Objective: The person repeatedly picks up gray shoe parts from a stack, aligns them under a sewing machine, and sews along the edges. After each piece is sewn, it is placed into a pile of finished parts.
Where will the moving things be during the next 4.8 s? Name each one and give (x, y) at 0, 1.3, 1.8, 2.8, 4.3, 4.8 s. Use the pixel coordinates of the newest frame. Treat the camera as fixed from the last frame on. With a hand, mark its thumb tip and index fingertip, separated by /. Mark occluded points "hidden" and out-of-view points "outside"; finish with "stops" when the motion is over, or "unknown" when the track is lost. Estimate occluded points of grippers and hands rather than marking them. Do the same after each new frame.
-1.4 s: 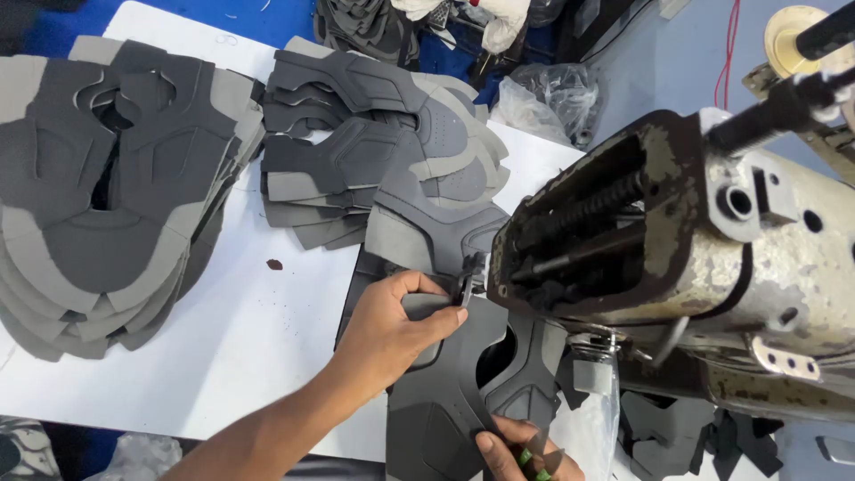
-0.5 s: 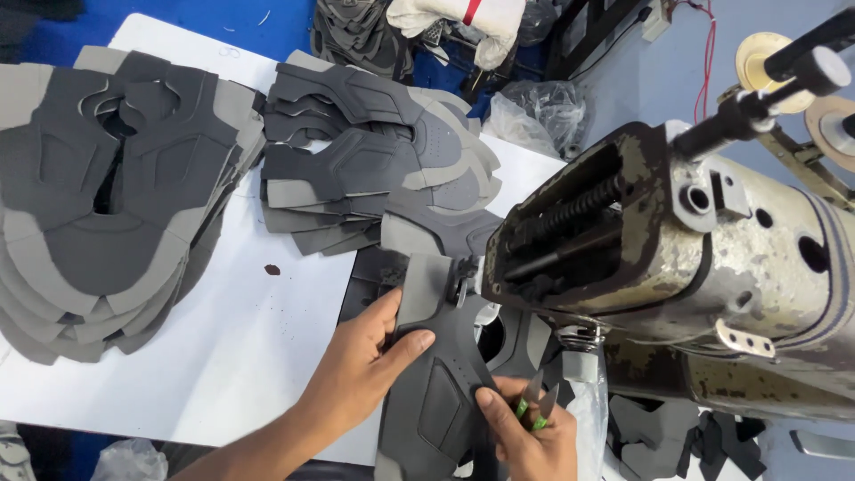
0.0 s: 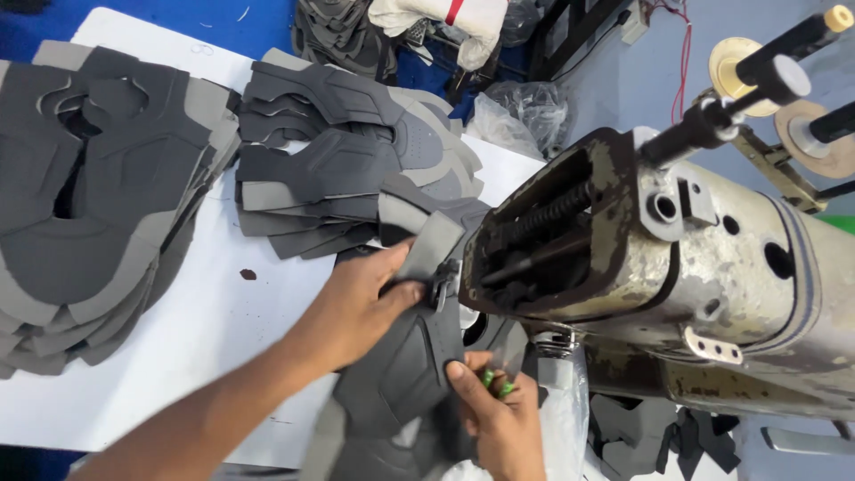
green-handled thread snips: (500, 374) (475, 357) (519, 403) (523, 455) hidden hidden
gray shoe upper: (417, 361) (376, 337) (406, 343) (430, 341) (446, 383) (446, 383)
gray shoe upper: (434, 208) (434, 208) (434, 208) (434, 208) (434, 208) (400, 197)
left hand: (420, 291)/(434, 244) (423, 315)/(424, 244) (417, 294)/(411, 240) (421, 293)/(413, 244) (293, 452)/(322, 425) (415, 175)/(390, 182)
right hand: (455, 367)/(458, 376) (442, 331)/(429, 339) (493, 364)/(486, 374) (487, 424)/(528, 394) unknown

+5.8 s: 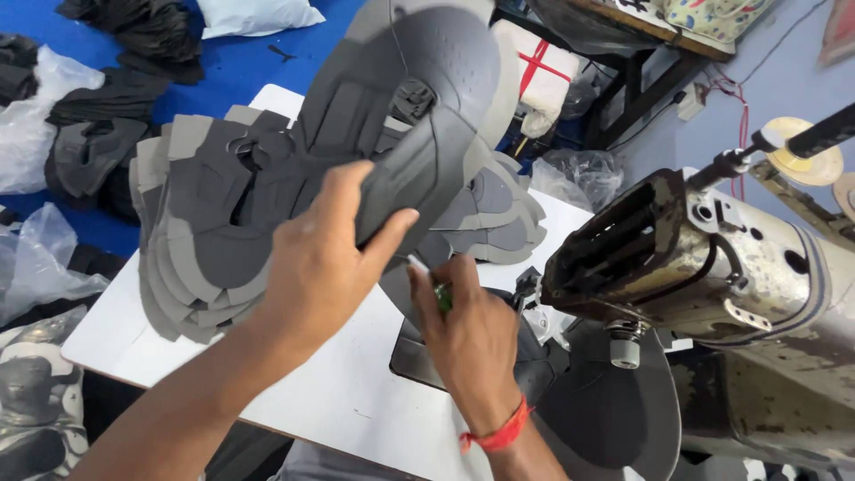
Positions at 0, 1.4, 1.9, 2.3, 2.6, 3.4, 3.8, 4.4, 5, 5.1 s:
green-handled thread snips: (434, 285) (580, 385) (576, 376) (584, 349) (587, 345) (588, 351) (587, 347) (589, 347) (579, 354) (580, 358)
gray shoe upper: (541, 367) (536, 339) (533, 336) (530, 324) (528, 321) (525, 318) (526, 314) (532, 308) (555, 321) (552, 323)
gray shoe upper: (394, 127) (448, 161) stops
left hand: (411, 214)/(372, 170) (512, 344)/(507, 331) (517, 336)/(493, 328) (525, 322)/(506, 289) (523, 349)/(498, 271) (505, 334)/(474, 327) (503, 325)/(490, 304) (506, 306)/(506, 284) (516, 329)/(509, 317) (516, 307)/(506, 305)
right hand: (414, 279)/(441, 285) (545, 368)/(585, 338) (545, 361)/(560, 334) (555, 333)/(559, 321) (556, 323)/(551, 336) (555, 328)/(553, 331) (554, 326)/(555, 322) (560, 324)/(551, 326) (551, 342)/(553, 324) (551, 343)/(553, 325)

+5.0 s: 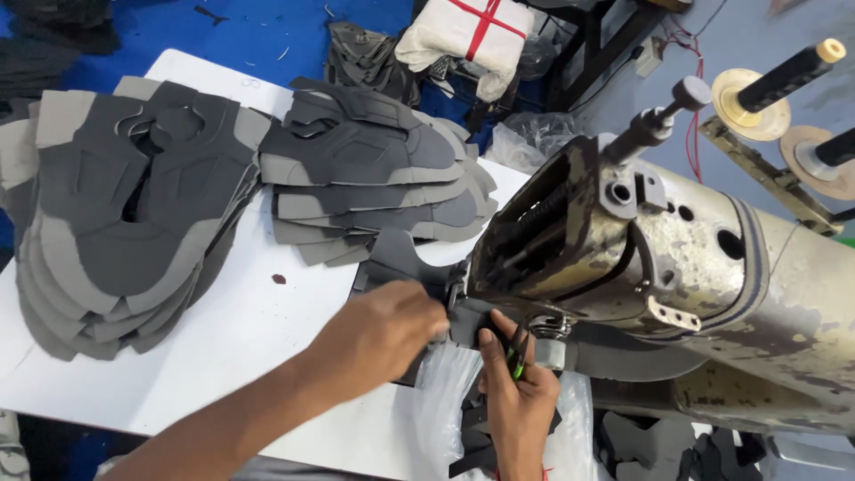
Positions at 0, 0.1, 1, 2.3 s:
green-handled thread snips: (517, 350) (518, 355) (511, 373) (601, 437)
gray shoe upper: (488, 318) (484, 321) (529, 335) (445, 256)
left hand: (440, 332)/(432, 319) (437, 309)/(428, 307) (443, 324)/(434, 339) (422, 340)/(425, 337)
right hand: (487, 339)/(492, 318) (487, 340)/(492, 319) (479, 350)/(497, 327) (580, 414)/(574, 404)

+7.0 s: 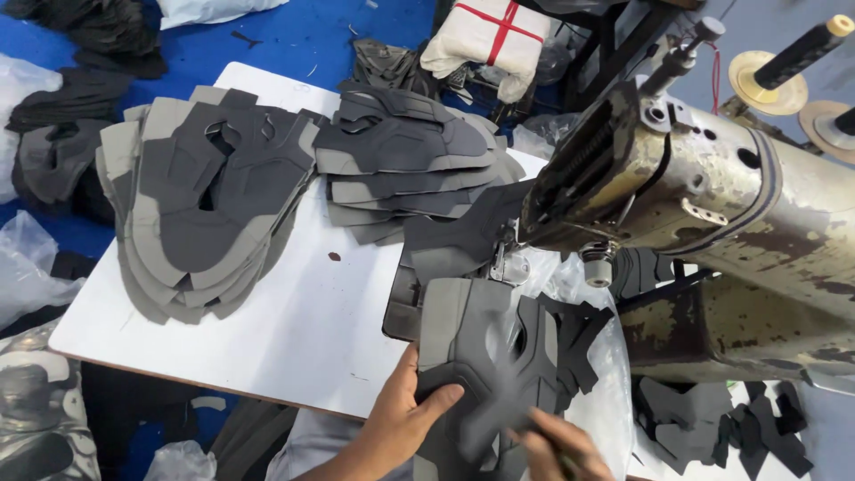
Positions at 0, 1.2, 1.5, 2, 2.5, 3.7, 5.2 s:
green-handled thread snips: (558, 454) (527, 413) (538, 409) (533, 410) (596, 422) (544, 452) (556, 419)
gray shoe upper: (484, 387) (483, 384) (471, 379) (468, 380) (467, 387) (492, 383) (492, 364)
left hand: (458, 388)/(446, 341) (454, 372)/(454, 361) (431, 356)/(435, 344) (431, 351)/(430, 350) (422, 356)/(420, 351) (457, 357)/(457, 307) (488, 284)/(478, 287)
right hand: (523, 428)/(527, 411) (496, 392)/(499, 375) (510, 395)/(502, 375) (502, 395)/(492, 375) (596, 389)/(566, 374) (499, 426)/(508, 408) (510, 396)/(516, 385)

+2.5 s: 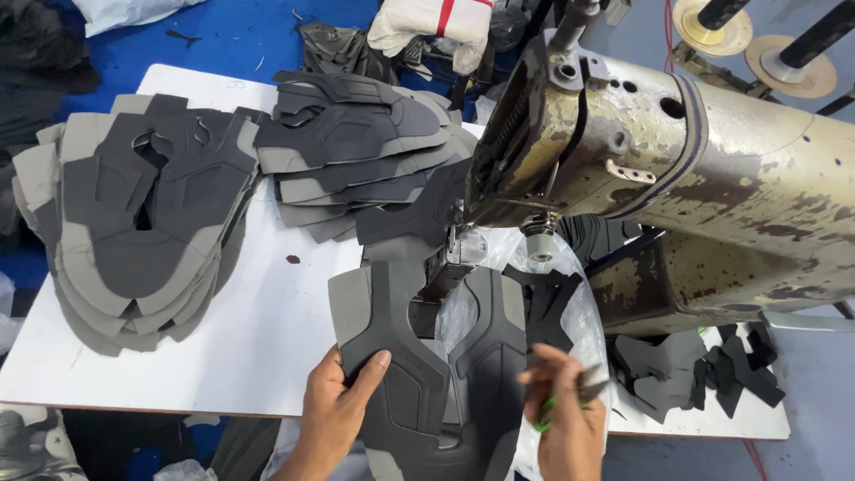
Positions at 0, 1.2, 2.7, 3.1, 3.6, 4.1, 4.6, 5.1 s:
green-handled thread snips: (568, 398) (525, 433) (533, 399) (526, 384) (521, 370) (519, 324) (503, 294) (485, 295)
gray shoe upper: (434, 381) (459, 373) (460, 353) (452, 334) (449, 323) (443, 309) (428, 300) (399, 300)
left hand: (384, 356)/(384, 351) (406, 356)/(404, 304) (441, 274)/(434, 278) (437, 256)/(430, 258) (434, 257)/(424, 248) (419, 266)/(402, 228) (420, 230)/(411, 189) (424, 242)/(419, 192)
right hand: (565, 365)/(536, 354) (479, 412)/(486, 394) (486, 382)/(492, 370) (479, 369)/(482, 356) (475, 358)/(479, 346) (470, 320)/(473, 313) (462, 292)/(464, 292) (444, 288)/(443, 291)

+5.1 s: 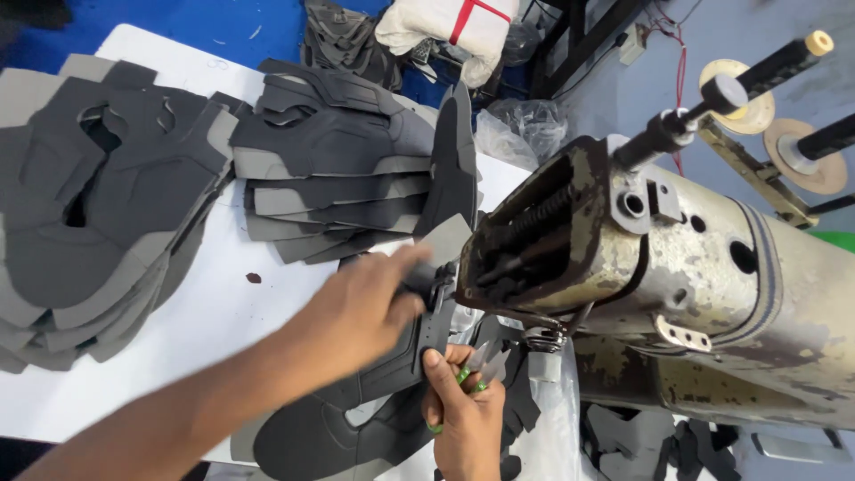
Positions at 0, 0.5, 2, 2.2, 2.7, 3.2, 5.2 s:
green-handled thread snips: (478, 370) (476, 376) (543, 477) (538, 470) (504, 469) (546, 457) hidden
gray shoe upper: (381, 367) (376, 365) (448, 357) (447, 358) (442, 346) (437, 350) (429, 349)
left hand: (421, 307)/(424, 245) (426, 332)/(419, 266) (415, 300)/(387, 259) (412, 301)/(384, 260) (418, 294)/(398, 244) (383, 311)/(369, 267) (392, 264)/(346, 274)
right hand: (434, 354)/(431, 356) (437, 358)/(426, 363) (516, 437)/(547, 419) (500, 432)/(530, 413) (467, 436)/(477, 421) (506, 422)/(529, 404) (437, 471)/(456, 435)

